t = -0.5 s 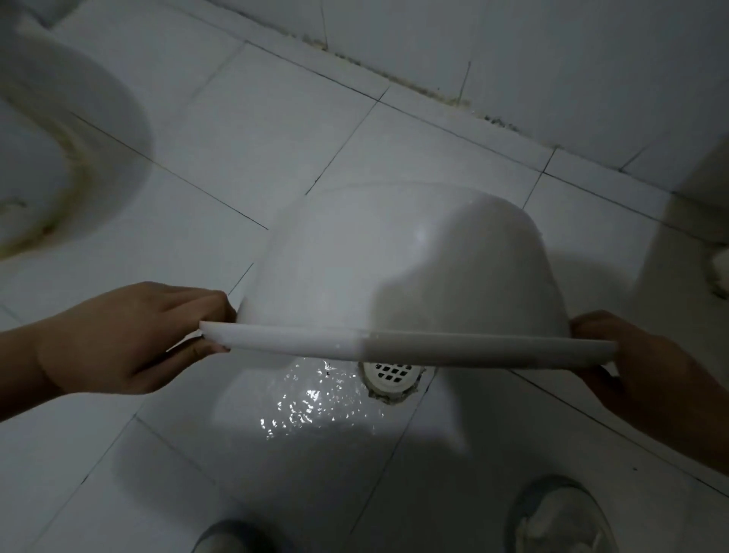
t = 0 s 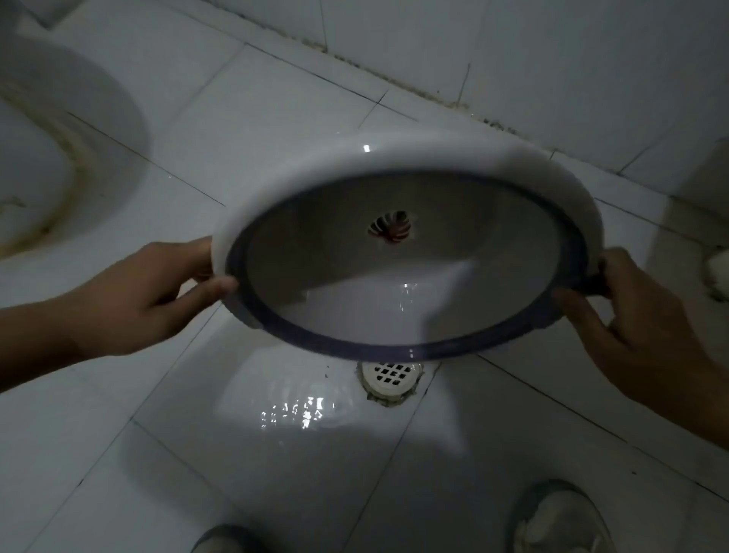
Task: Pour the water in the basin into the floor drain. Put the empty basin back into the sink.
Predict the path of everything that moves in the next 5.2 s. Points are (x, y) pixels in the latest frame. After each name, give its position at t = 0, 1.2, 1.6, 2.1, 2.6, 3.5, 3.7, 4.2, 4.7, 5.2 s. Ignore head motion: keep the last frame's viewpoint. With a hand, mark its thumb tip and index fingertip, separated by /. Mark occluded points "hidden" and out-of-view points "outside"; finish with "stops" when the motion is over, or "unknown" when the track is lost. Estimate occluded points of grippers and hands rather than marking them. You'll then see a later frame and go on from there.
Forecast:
white plastic basin with purple rim: (407, 249) (378, 236) hidden hidden hidden hidden hidden hidden hidden hidden
left hand: (236, 277)/(257, 269) (231, 156)/(220, 205) unknown
right hand: (552, 282)/(567, 280) (544, 131)/(540, 179) unknown

